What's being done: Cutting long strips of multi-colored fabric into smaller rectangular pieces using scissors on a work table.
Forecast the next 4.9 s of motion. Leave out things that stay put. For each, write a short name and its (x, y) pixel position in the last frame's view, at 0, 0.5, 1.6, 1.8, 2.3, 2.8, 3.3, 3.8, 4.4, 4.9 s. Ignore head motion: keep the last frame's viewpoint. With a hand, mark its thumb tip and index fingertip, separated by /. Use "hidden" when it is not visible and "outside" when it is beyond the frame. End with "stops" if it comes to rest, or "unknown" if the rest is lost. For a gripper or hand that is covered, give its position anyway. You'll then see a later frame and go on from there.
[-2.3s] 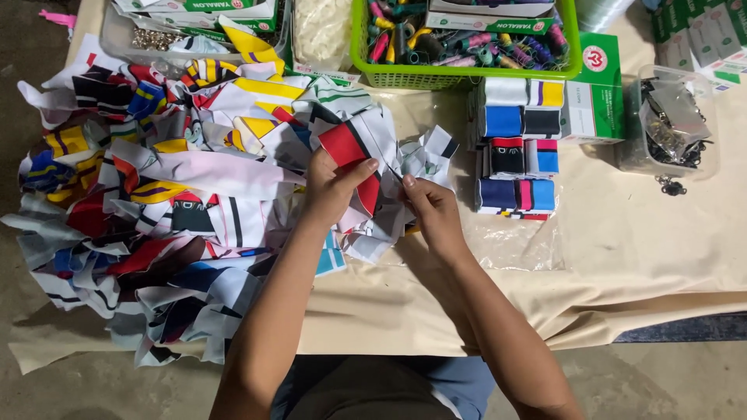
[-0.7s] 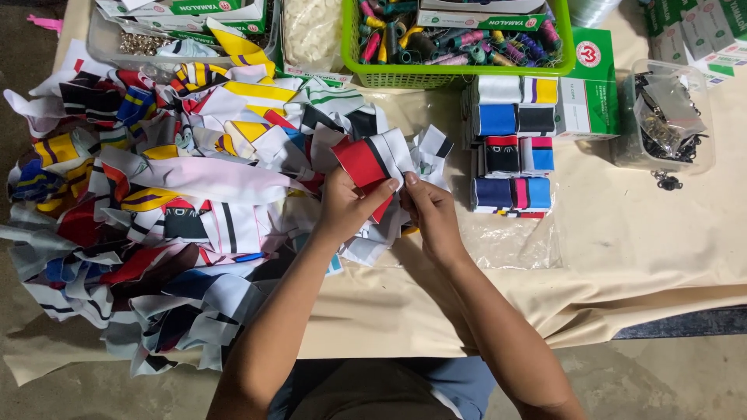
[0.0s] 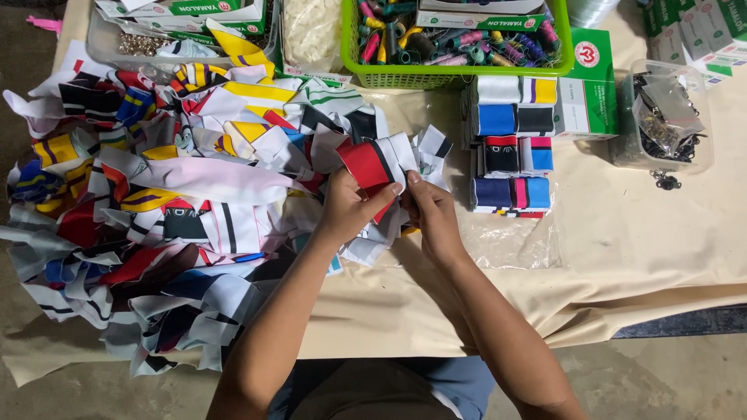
red, black and white fabric strip: (376, 163) (381, 165) (383, 170) (384, 170) (368, 171) (311, 139) (305, 130) (364, 164) (366, 166) (355, 158)
small black scissors (thread snips): (406, 182) (411, 183) (413, 184) (416, 185) (447, 173) (424, 197) (479, 167) (415, 193) (427, 177) (420, 167)
white fabric offcut strip: hidden hidden hidden hidden hidden (370, 174) (438, 185) hidden hidden hidden
left hand: (397, 187)/(391, 168) (402, 192)/(400, 169) (406, 196)/(404, 171) (406, 198)/(405, 172) (372, 162)/(370, 168) (310, 126)/(316, 131) (330, 135)/(320, 134) (346, 136)/(339, 101) (383, 163)/(373, 201) (352, 139)/(346, 147)
right hand: (412, 172)/(406, 206) (417, 169)/(409, 205) (417, 168)/(412, 205) (422, 166)/(412, 203) (419, 172)/(428, 153) (391, 201)/(401, 212) (448, 158)/(461, 145) (395, 205)/(407, 218) (407, 193)/(411, 199) (415, 181)/(404, 170)

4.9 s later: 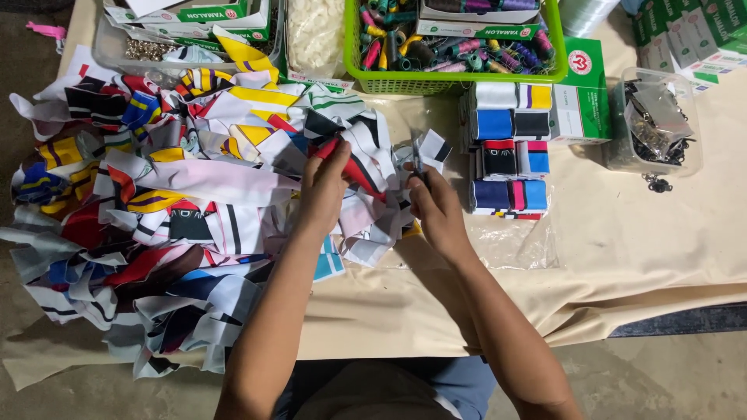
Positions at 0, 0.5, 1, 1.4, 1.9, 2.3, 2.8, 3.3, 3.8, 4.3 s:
red, black and white fabric strip: (356, 161) (350, 164) (354, 169) (350, 162) (355, 159) (353, 156) (363, 161) (370, 167) (377, 174) (352, 157)
small black scissors (thread snips): (419, 170) (386, 191) (432, 190) (391, 188) (394, 183) (387, 187) (395, 181) (398, 189) (398, 193) (390, 183)
left hand: (353, 142)/(347, 151) (381, 167)/(351, 195) (364, 157)/(355, 178) (377, 166)/(368, 182) (356, 153)/(356, 174) (355, 164)/(350, 164) (375, 179)/(377, 174) (384, 191)/(382, 181) (385, 199)/(382, 190) (357, 167)/(347, 167)
right hand: (415, 183)/(404, 173) (382, 196)/(375, 209) (445, 170)/(423, 194) (404, 190)/(389, 182) (409, 183)/(382, 193) (397, 186)/(381, 208) (402, 179)/(400, 211) (401, 180)/(397, 209) (400, 182)/(387, 211) (401, 182)/(388, 210)

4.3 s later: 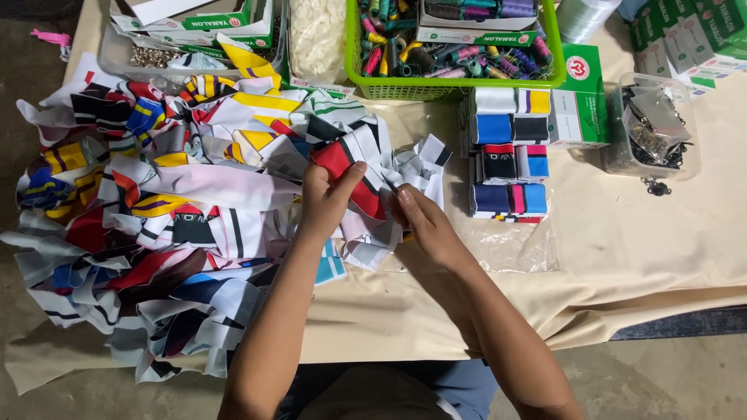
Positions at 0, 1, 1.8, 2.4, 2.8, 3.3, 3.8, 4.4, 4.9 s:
red, black and white fabric strip: (354, 161) (353, 164) (343, 158) (410, 183) (404, 180) (399, 178) (400, 171) (389, 170) (381, 178)
small black scissors (thread snips): (391, 187) (432, 192) (459, 177) (475, 173) (463, 178) (453, 183) (446, 186) (443, 191) (436, 193)
left hand: (359, 171)/(348, 171) (369, 170)/(362, 158) (369, 165)/(363, 163) (328, 156)/(306, 139) (301, 136)/(298, 141) (376, 162)/(360, 173) (403, 184)/(395, 208) (413, 187)/(401, 193) (400, 173)/(379, 200)
right hand: (402, 186)/(389, 214) (402, 191)/(412, 204) (438, 192)/(451, 145) (443, 167)/(445, 173) (435, 170)/(437, 170) (425, 176)/(424, 176) (418, 180)/(416, 179) (411, 191)/(409, 191) (407, 191)/(412, 172)

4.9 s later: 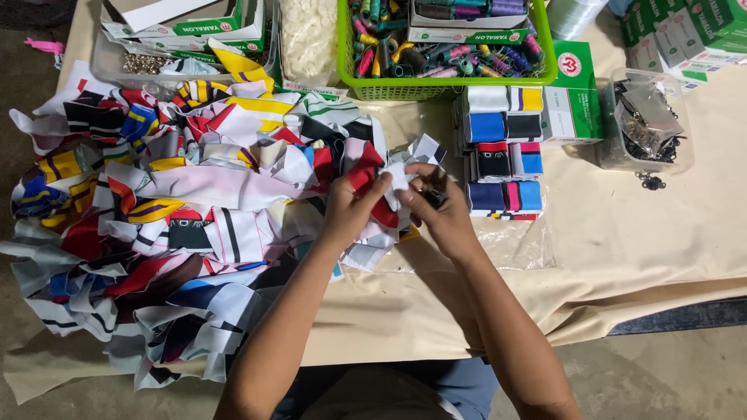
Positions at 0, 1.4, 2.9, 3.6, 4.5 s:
red, black and white fabric strip: (376, 178) (354, 173) (369, 189) (362, 166) (363, 155)
small black scissors (thread snips): (431, 192) (393, 184) (423, 182) (413, 191) (389, 190)
left hand: (395, 174)/(374, 201) (366, 166)/(361, 161) (367, 165)/(372, 174) (383, 169)/(372, 153) (385, 176)/(368, 144)
right hand: (402, 191)/(406, 172) (404, 185)/(386, 206) (403, 184)/(403, 199) (394, 191)/(398, 206) (397, 191)/(383, 212)

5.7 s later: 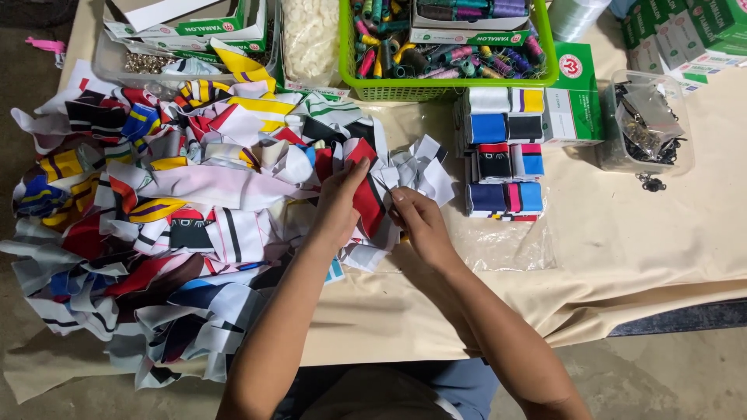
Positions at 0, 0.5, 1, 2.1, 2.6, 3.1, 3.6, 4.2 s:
red, black and white fabric strip: (368, 187) (370, 189) (369, 171) (341, 164) (341, 161) (357, 164) (364, 165) (364, 165)
small black scissors (thread snips): (389, 191) (391, 188) (395, 184) (437, 182) (398, 189) stops
left hand: (382, 154)/(375, 154) (381, 168)/(372, 162) (389, 181)/(380, 170) (360, 168)/(342, 146) (366, 174)/(343, 147) (383, 191)/(363, 159) (389, 194)/(376, 163) (387, 193)/(373, 160)
right hand: (395, 188)/(394, 215) (400, 187)/(399, 217) (404, 183)/(400, 215) (414, 177)/(412, 190) (408, 184)/(396, 220) (396, 188)/(394, 220) (399, 182)/(403, 221) (398, 181)/(405, 222)

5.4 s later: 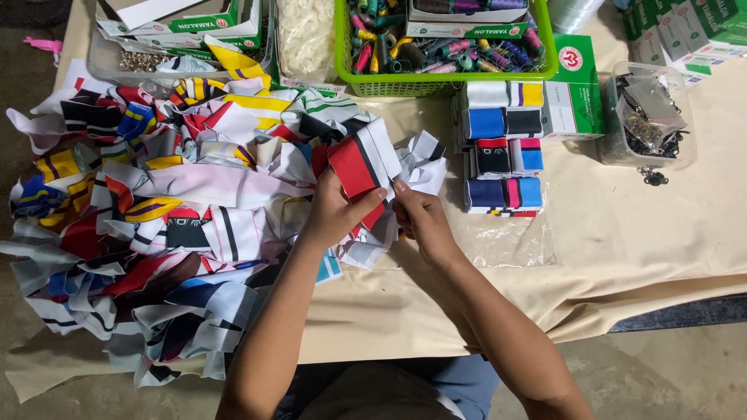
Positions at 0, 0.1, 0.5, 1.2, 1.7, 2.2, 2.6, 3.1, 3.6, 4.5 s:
left hand: (385, 192)/(373, 157) (385, 192)/(373, 156) (384, 189)/(372, 157) (388, 197)/(381, 170) (387, 190)/(371, 159) (388, 192)/(373, 159) (387, 193)/(374, 161) (389, 195)/(377, 163) (389, 195)/(382, 169) (391, 199)/(385, 174)

